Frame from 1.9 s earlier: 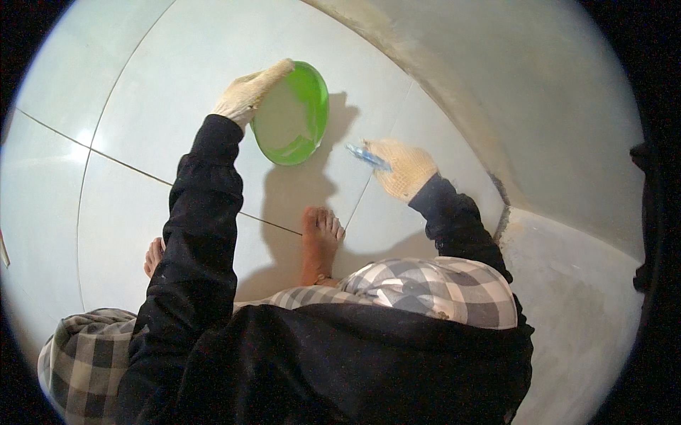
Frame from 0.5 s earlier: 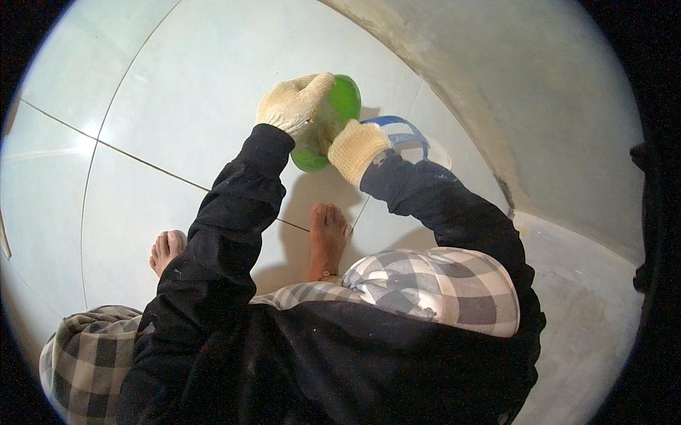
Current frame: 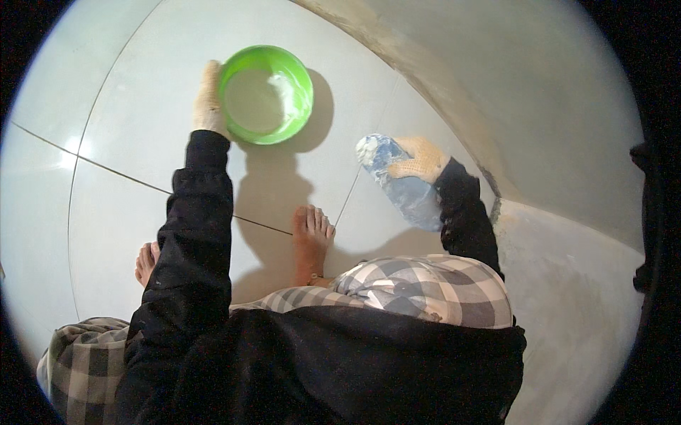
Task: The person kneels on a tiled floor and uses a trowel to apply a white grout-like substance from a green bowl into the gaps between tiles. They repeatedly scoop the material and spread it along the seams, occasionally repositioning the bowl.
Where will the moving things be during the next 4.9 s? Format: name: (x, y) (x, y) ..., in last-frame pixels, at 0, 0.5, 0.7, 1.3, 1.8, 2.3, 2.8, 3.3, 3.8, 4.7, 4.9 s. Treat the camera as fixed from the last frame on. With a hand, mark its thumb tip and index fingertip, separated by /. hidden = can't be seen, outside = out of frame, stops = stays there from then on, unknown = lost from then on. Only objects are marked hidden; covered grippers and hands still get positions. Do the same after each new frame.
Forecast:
green plastic bowl: (265, 95) (261, 93) (261, 93) (262, 93) (263, 92) (263, 92) (262, 91) (262, 90) (262, 89) (263, 88) (268, 80)
blue flip-flop used as a trowel: (400, 184) (383, 182) (386, 192) (365, 181) (357, 190) (362, 224) (373, 175) (382, 163) (378, 226) (378, 187) (349, 235)
left hand: (208, 64)/(239, 64) (188, 72)/(223, 78) (189, 69)/(228, 77) (190, 71)/(227, 78) (190, 71)/(224, 76) (191, 70)/(225, 75) (192, 69)/(228, 75) (194, 65)/(230, 71) (192, 65)/(227, 72) (192, 62)/(226, 74) (195, 56)/(228, 66)
right hand: (389, 172)/(384, 152) (384, 186)/(379, 160) (373, 201)/(365, 176) (372, 193)/(367, 179) (367, 198)/(350, 184) (369, 232)/(361, 223) (379, 182)/(371, 168) (386, 169)/(372, 152) (366, 228)/(354, 212) (385, 195)/(368, 176) (360, 249)/(344, 232)

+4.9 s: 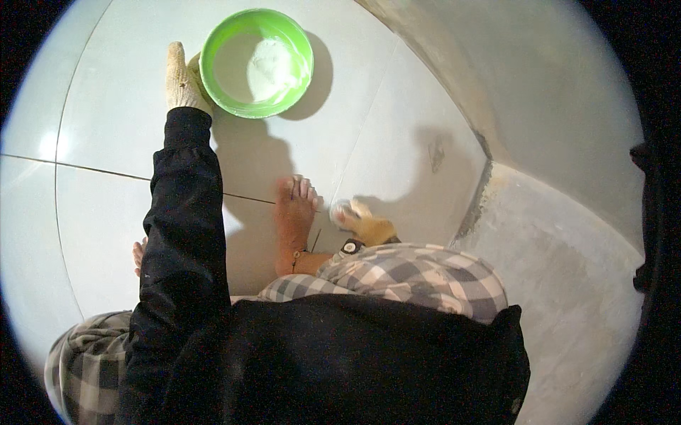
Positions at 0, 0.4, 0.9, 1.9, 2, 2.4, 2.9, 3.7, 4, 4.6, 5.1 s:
green plastic bowl: (256, 64) (253, 57) (257, 56) (261, 57) (261, 56) (253, 86) (232, 100) (261, 99) (260, 98) (259, 93) (256, 91)
blue flip-flop used as a trowel: (346, 216) (361, 135) (390, 121) (387, 228) (388, 226) (384, 216) (403, 104) (314, 306) (315, 328) (290, 289) (332, 299)
left hand: (170, 47)/(210, 50) (170, 44)/(211, 50) (171, 43)/(210, 49) (173, 41)/(215, 43) (173, 40)/(213, 46) (188, 44)/(222, 64) (168, 57)/(205, 73) (201, 53)/(231, 81) (204, 54)/(234, 81) (199, 56)/(226, 81) (195, 54)/(225, 75)
right hand: (357, 229)/(340, 213) (360, 150)/(359, 135) (395, 131)/(386, 108) (378, 219)/(381, 209) (382, 215)/(385, 205) (381, 200)/(388, 187) (407, 111)/(406, 101) (308, 309)/(311, 300) (320, 314)/(326, 308) (285, 287)/(295, 283) (344, 281)/(352, 283)

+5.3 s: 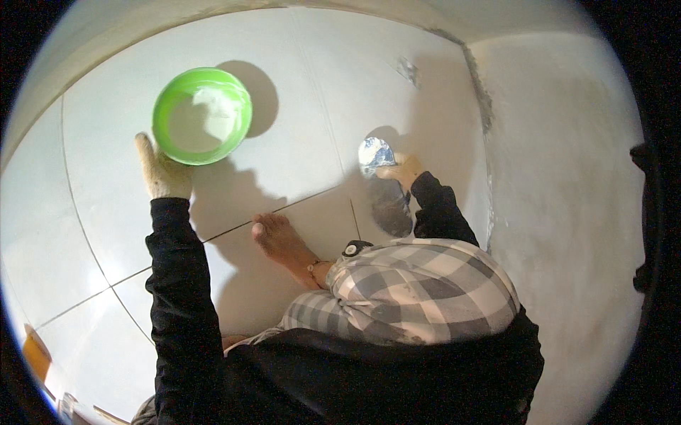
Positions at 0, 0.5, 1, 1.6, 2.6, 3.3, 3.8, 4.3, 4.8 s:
green plastic bowl: (202, 116) (246, 98) (244, 92) (251, 112) (260, 124) (260, 121) (258, 124) (236, 132) (218, 138)
blue flip-flop used as a trowel: (384, 185) (347, 123) (336, 166) (348, 173) (361, 162) (374, 168) (377, 193) (357, 190) (440, 248)
left hand: (140, 139)/(173, 121) (188, 86)/(207, 89) (174, 88)/(207, 95) (181, 108)/(213, 114) (193, 119)/(225, 122) (199, 116)/(223, 118) (189, 120)/(224, 115) (180, 125)/(211, 114) (151, 162)/(185, 151)
right hand: (379, 169)/(381, 165) (341, 121)/(330, 90) (343, 174)/(329, 158) (349, 157)/(333, 139) (366, 177)/(356, 150) (381, 152)/(371, 134) (370, 188)/(373, 175) (358, 205)/(362, 182) (441, 235)/(447, 226)

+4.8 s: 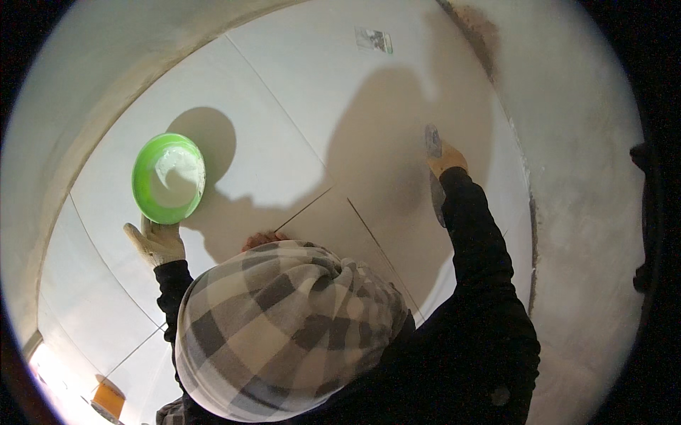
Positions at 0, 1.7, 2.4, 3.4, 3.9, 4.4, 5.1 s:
green plastic bowl: (168, 178) (168, 180) (168, 180) (193, 174) (200, 176) stops
blue flip-flop used as a trowel: (435, 170) (422, 207) (418, 204) (411, 190) (407, 173) (385, 180) (375, 191)
left hand: (125, 225)/(149, 202) (160, 250)/(140, 258) (164, 248)/(143, 255) (141, 200)/(159, 181) (149, 202)/(167, 181) (151, 204)/(173, 180) (164, 206)/(179, 183)
right hand: (428, 155)/(434, 142) (429, 184)/(438, 184) (420, 181)/(430, 178) (404, 203)/(416, 179) (386, 196)/(399, 167) (371, 201)/(385, 170) (357, 200)/(366, 157)

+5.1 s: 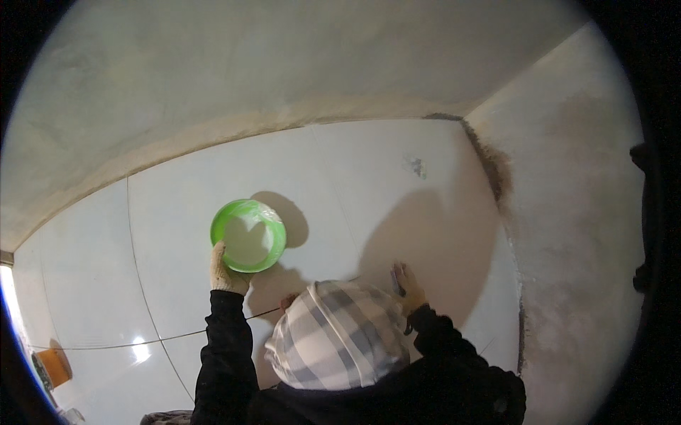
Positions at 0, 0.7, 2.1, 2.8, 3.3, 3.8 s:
green plastic bowl: (248, 235) (248, 227) (249, 206) (270, 188) (239, 195) (232, 196)
blue flip-flop used as a trowel: (400, 291) (361, 189) (352, 195) (334, 180) (354, 197) (359, 190)
left hand: (218, 242)/(236, 230) (201, 227)/(223, 216) (217, 200)/(227, 199) (252, 171)/(243, 170) (201, 196)/(206, 197) (201, 200)/(208, 203)
right hand: (383, 296)/(398, 262) (377, 217)/(354, 198) (327, 195)/(316, 180) (303, 189)/(298, 180) (335, 173)/(328, 186) (342, 168)/(334, 179)

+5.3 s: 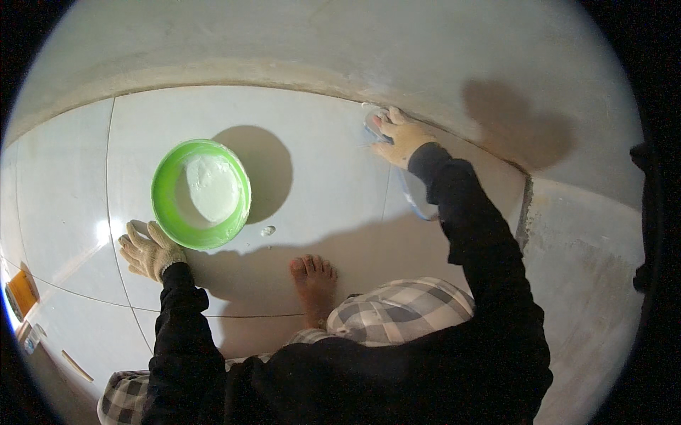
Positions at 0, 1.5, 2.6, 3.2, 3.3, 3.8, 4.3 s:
blue flip-flop used as a trowel: (402, 165) (394, 217) (368, 190) (375, 206) (373, 193) (369, 186) (418, 206)
left hand: (151, 223)/(126, 226) (149, 238)/(138, 233) (163, 246)/(143, 242) (140, 255)/(114, 252) (140, 256)/(113, 253) (139, 263)/(109, 261) (141, 264)/(111, 263)
right hand: (375, 148)/(377, 118) (387, 169)/(362, 183) (330, 225)/(325, 218) (376, 172)/(382, 154) (366, 169)/(382, 143) (359, 153)/(379, 130) (394, 188)/(387, 157)

